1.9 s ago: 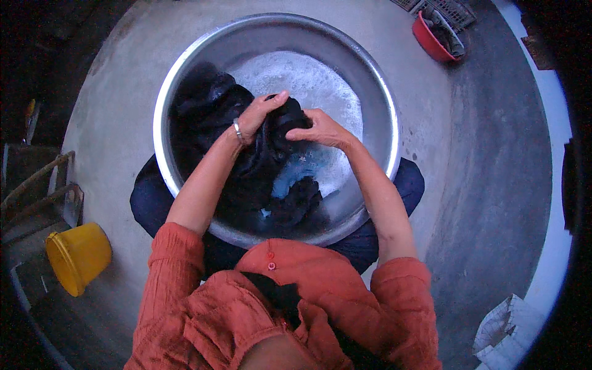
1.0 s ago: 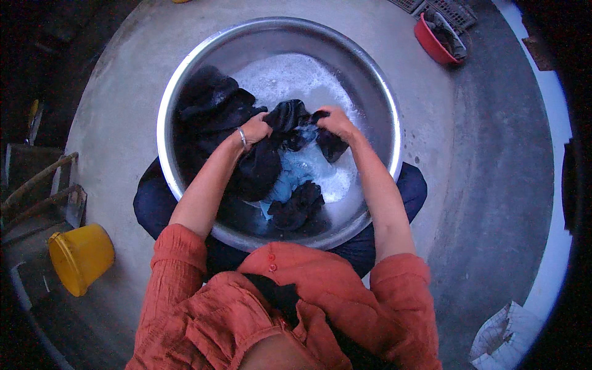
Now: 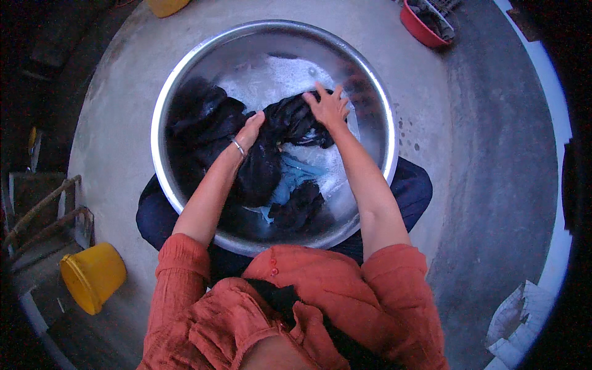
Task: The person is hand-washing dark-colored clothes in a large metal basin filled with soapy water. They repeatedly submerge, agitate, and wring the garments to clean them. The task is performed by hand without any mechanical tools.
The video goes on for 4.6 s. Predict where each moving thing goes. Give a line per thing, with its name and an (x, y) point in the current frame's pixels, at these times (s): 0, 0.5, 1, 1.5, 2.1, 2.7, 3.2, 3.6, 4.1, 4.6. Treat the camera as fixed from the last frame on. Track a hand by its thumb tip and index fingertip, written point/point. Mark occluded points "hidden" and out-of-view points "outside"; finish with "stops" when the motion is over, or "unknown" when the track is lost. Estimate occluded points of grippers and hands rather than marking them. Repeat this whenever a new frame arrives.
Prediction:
large black garment: (254, 143) (237, 162) (233, 140) (244, 146) (243, 154) (253, 135) (240, 138) (252, 142) (247, 146) (243, 146)
left hand: (262, 113)/(274, 119) (235, 101)/(245, 105) (230, 96)/(240, 106) (238, 104)/(249, 109) (226, 111)/(246, 114) (268, 114)/(264, 119) (268, 117)/(277, 122) (261, 110)/(277, 116) (271, 111)/(285, 116) (263, 108)/(279, 116)
right hand: (302, 99)/(315, 90) (238, 133)/(247, 127) (271, 117)/(275, 102) (264, 99)/(267, 98) (240, 152)/(243, 145) (297, 114)/(307, 101) (267, 122)/(275, 127) (296, 119)/(304, 105) (278, 102)/(284, 104) (275, 143)/(277, 132)

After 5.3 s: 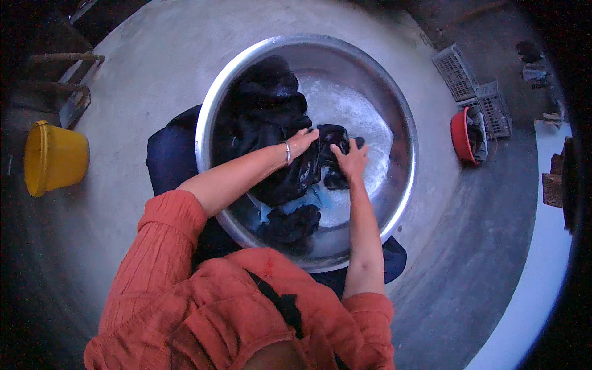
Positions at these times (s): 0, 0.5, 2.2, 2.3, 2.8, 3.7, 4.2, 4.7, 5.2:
large black garment: (282, 143) (285, 144) (290, 147) (287, 145) (282, 147) (284, 151) (281, 150) (288, 154) (282, 152)
left hand: (313, 128)/(315, 135) (325, 125)/(331, 138) (307, 136)/(308, 118) (314, 130)/(308, 117) (316, 136)/(314, 142) (318, 128)/(324, 140) (320, 123)/(321, 137) (320, 120)/(324, 135) (323, 129)/(322, 145)
right hand: (333, 147)/(352, 139) (333, 134)/(335, 136) (347, 142)/(357, 139) (329, 147)/(339, 136) (327, 126)/(328, 129) (332, 127)/(335, 129) (298, 163)/(305, 157) (342, 134)/(349, 135) (291, 161)/(299, 162)

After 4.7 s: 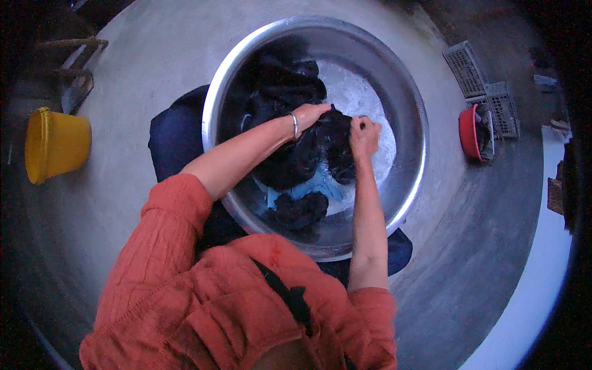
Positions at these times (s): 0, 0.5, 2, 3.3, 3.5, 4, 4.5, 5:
left hand: (330, 103)/(333, 118) (334, 112)/(332, 129) (314, 177)/(325, 148) (315, 125)/(322, 112) (314, 121)/(322, 114) (328, 125)/(325, 130) (331, 103)/(326, 107) (333, 117)/(331, 126)
right hand: (353, 119)/(359, 120) (300, 144)/(308, 145) (340, 179)/(355, 145) (337, 141)/(341, 132) (361, 134)/(366, 128) (314, 120)/(315, 119) (335, 133)/(339, 130) (351, 119)/(349, 124)

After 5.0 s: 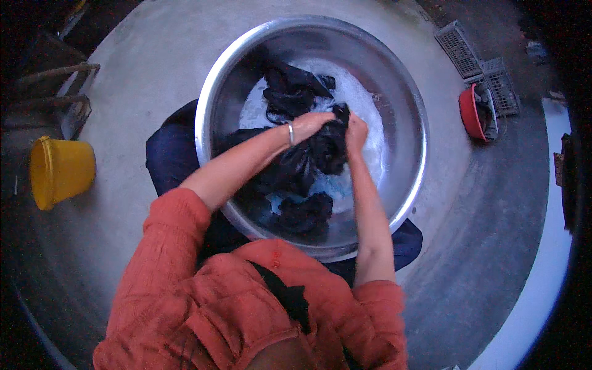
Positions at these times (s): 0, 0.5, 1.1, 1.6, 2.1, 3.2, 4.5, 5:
large black garment: (298, 143) (291, 133) (292, 164) (313, 137) (302, 129) (302, 145) (302, 162) (296, 144)
left hand: (327, 115)/(327, 124) (292, 113)/(288, 99) (312, 171)/(306, 148) (335, 91)/(318, 98) (290, 75)/(280, 75) (285, 98)/(262, 91) (321, 123)/(311, 126) (282, 90)/(273, 99)
right hand: (346, 114)/(345, 120) (334, 105)/(335, 102) (312, 169)/(310, 150) (360, 100)/(349, 107) (351, 103)/(352, 106) (345, 104)/(340, 108) (319, 134)/(322, 131) (335, 103)/(335, 107)

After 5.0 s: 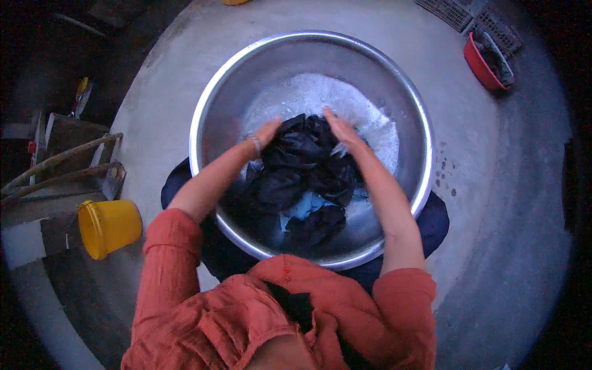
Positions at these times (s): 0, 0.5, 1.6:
large black garment: (303, 162) (320, 147) (301, 162)
left hand: (274, 117)/(274, 126) (320, 95)/(314, 109) (276, 108)/(289, 124)
right hand: (323, 112)/(329, 114) (358, 83)/(339, 108) (279, 164)/(278, 134)

